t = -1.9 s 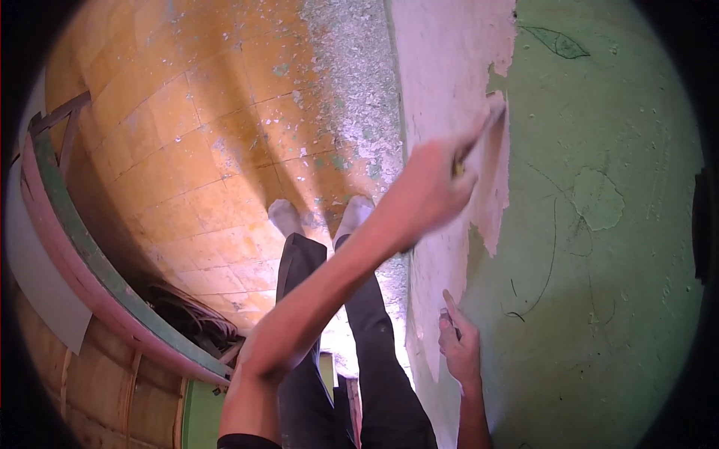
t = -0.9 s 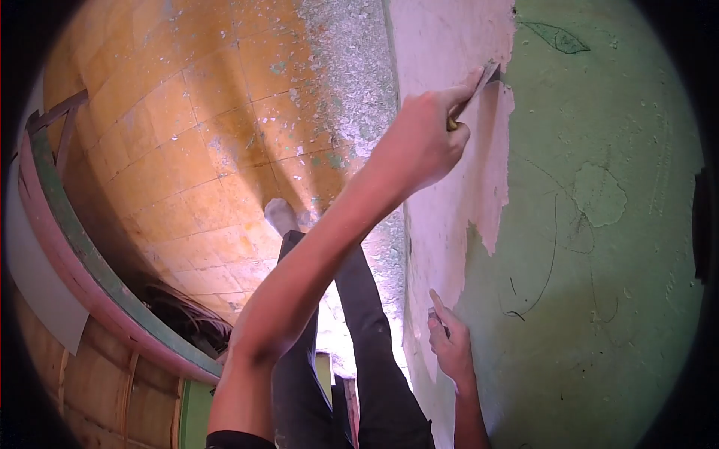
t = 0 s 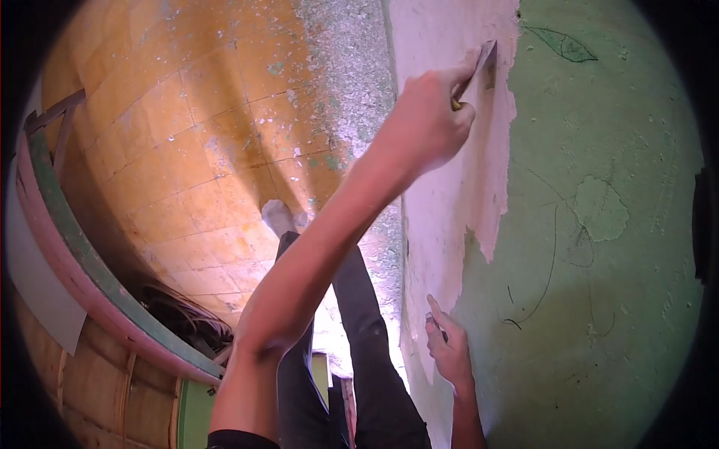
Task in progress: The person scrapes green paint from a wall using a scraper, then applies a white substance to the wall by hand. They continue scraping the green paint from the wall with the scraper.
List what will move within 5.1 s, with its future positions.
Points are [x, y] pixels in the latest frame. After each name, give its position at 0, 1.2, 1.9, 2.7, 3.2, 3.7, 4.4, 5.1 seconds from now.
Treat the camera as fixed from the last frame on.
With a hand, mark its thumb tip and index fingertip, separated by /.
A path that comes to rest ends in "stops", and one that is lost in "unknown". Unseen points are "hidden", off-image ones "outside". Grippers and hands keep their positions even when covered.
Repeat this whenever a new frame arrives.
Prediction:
metal paint scraper with dark handle: [460, 92] [465, 106] [456, 180] [302, 308] [444, 311] [463, 301] [457, 315] [455, 288]
small lighter with metal top: [436, 326] [430, 329] [421, 331] hidden hidden hidden hidden hidden
left hand: [464, 131]/[478, 69] [460, 152]/[488, 79] [444, 196]/[482, 152] [318, 312]/[321, 267] [448, 313]/[468, 270] [468, 304]/[473, 262] [452, 313]/[473, 274] [447, 298]/[478, 256]
right hand: [430, 325]/[432, 298] [423, 329]/[424, 302] [416, 332]/[416, 305] [394, 361]/[394, 339] [371, 375]/[371, 355] [395, 363]/[394, 344] stops

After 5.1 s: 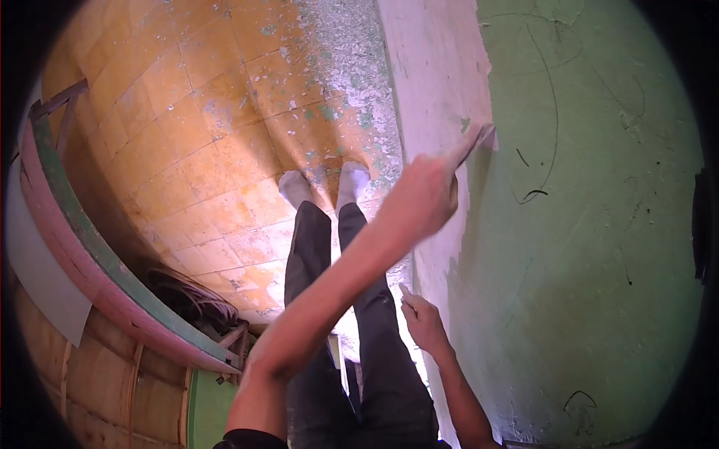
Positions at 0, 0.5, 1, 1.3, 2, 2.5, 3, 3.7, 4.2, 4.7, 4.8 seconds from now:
metal paint scraper with dark handle: [457, 171] [464, 188] [456, 120] [462, 120] [457, 74] [446, 30] [456, 74] [450, 30] [448, 36] [443, 31] [448, 40]
left hand: [451, 186]/[475, 127] [451, 181]/[478, 126] [448, 137]/[470, 79] [450, 133]/[473, 76] [445, 86]/[465, 30] [440, 52]/[457, 4] [445, 54]/[465, 5] [441, 32]/outside [436, 40]/outside [436, 31]/outside [438, 44]/[459, 3]

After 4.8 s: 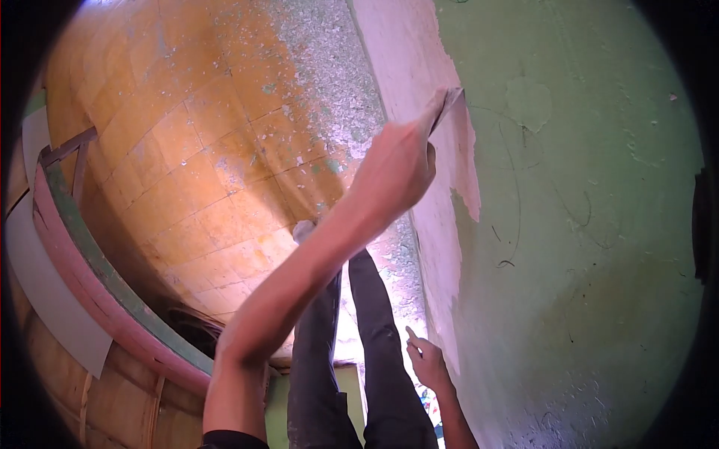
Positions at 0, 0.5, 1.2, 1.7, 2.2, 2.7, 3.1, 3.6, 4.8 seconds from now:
metal paint scraper with dark handle: [430, 135] [420, 77] [445, 248] [447, 292] [443, 270] [445, 251] [445, 275] [438, 243] [428, 232]
left hand: [422, 141]/[440, 91] [423, 82]/[403, 40] [454, 254]/[455, 209] [450, 293]/[467, 242] [438, 275]/[458, 234] [444, 263]/[456, 219] [445, 269]/[458, 224] [441, 251]/[449, 204] [428, 242]/[444, 203]
right hand: [412, 346]/[410, 328] [410, 348]/[408, 331] [411, 354]/[408, 343] [412, 352]/[411, 345] [412, 349]/[410, 331] [414, 345]/[414, 340] [420, 342]/[420, 332] [418, 342]/[418, 326] [413, 350]/[412, 332]

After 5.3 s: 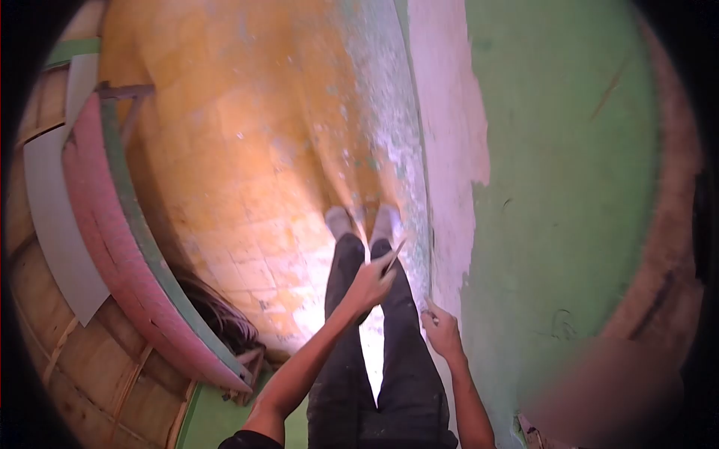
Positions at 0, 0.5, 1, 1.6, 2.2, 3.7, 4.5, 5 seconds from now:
metal paint scraper with dark handle: [384, 272] [230, 402] hidden hidden [301, 256] [458, 179] [456, 166] [463, 182]
small lighter with metal top: [434, 319] hidden hidden hidden hidden outside outside outside
left hand: [394, 270]/[397, 251] [215, 386]/[257, 401] unknown
right hand: [426, 314]/[427, 297] [275, 410]/[263, 371] unknown

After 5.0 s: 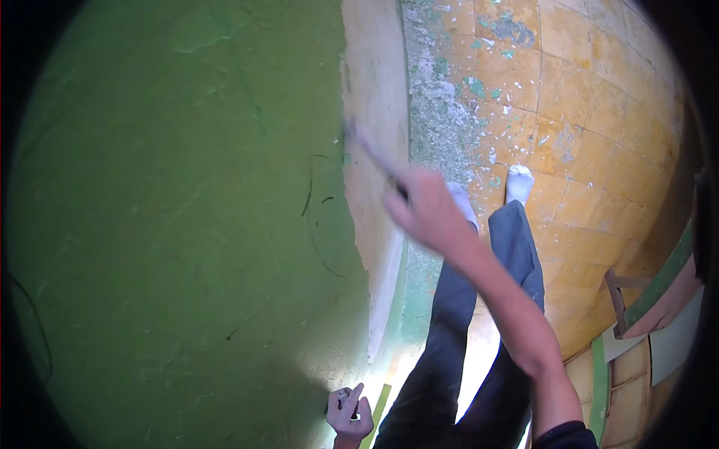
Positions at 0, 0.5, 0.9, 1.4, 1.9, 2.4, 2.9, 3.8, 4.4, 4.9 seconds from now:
metal paint scraper with dark handle: [399, 185] [399, 109] [401, 84] [390, 43] [410, 102] outside [392, 255] [383, 251] [390, 274] [388, 301]
right hand: [394, 182]/[362, 121] [401, 127]/[361, 64] [397, 103]/[363, 45] [387, 77]/[351, 17] [398, 91]/[357, 35] [382, 26]/outside [392, 252]/[362, 190] [384, 277]/[365, 225] [389, 275]/[373, 229] [387, 297]/[373, 259]

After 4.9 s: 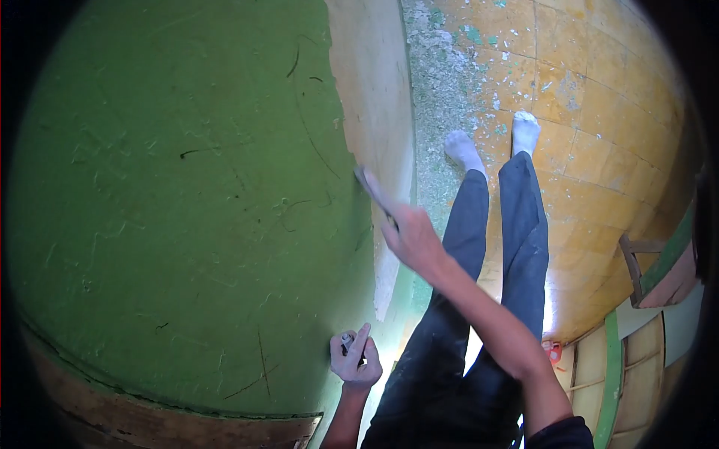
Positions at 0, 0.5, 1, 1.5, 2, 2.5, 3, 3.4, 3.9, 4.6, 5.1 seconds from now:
metal paint scraper with dark handle: [391, 218] [386, 217] [394, 234] [389, 212] [401, 260] [397, 239] [396, 236] [397, 255] [388, 205] [398, 247] [396, 228]
right hand: [390, 216]/[372, 166] [381, 219]/[371, 170] [395, 238]/[378, 194] [392, 223]/[375, 179] [403, 261]/[383, 221] [396, 251]/[383, 207] [399, 247]/[381, 202] [399, 262]/[379, 220] [390, 225]/[369, 177] [400, 256]/[380, 217] [399, 238]/[379, 196]

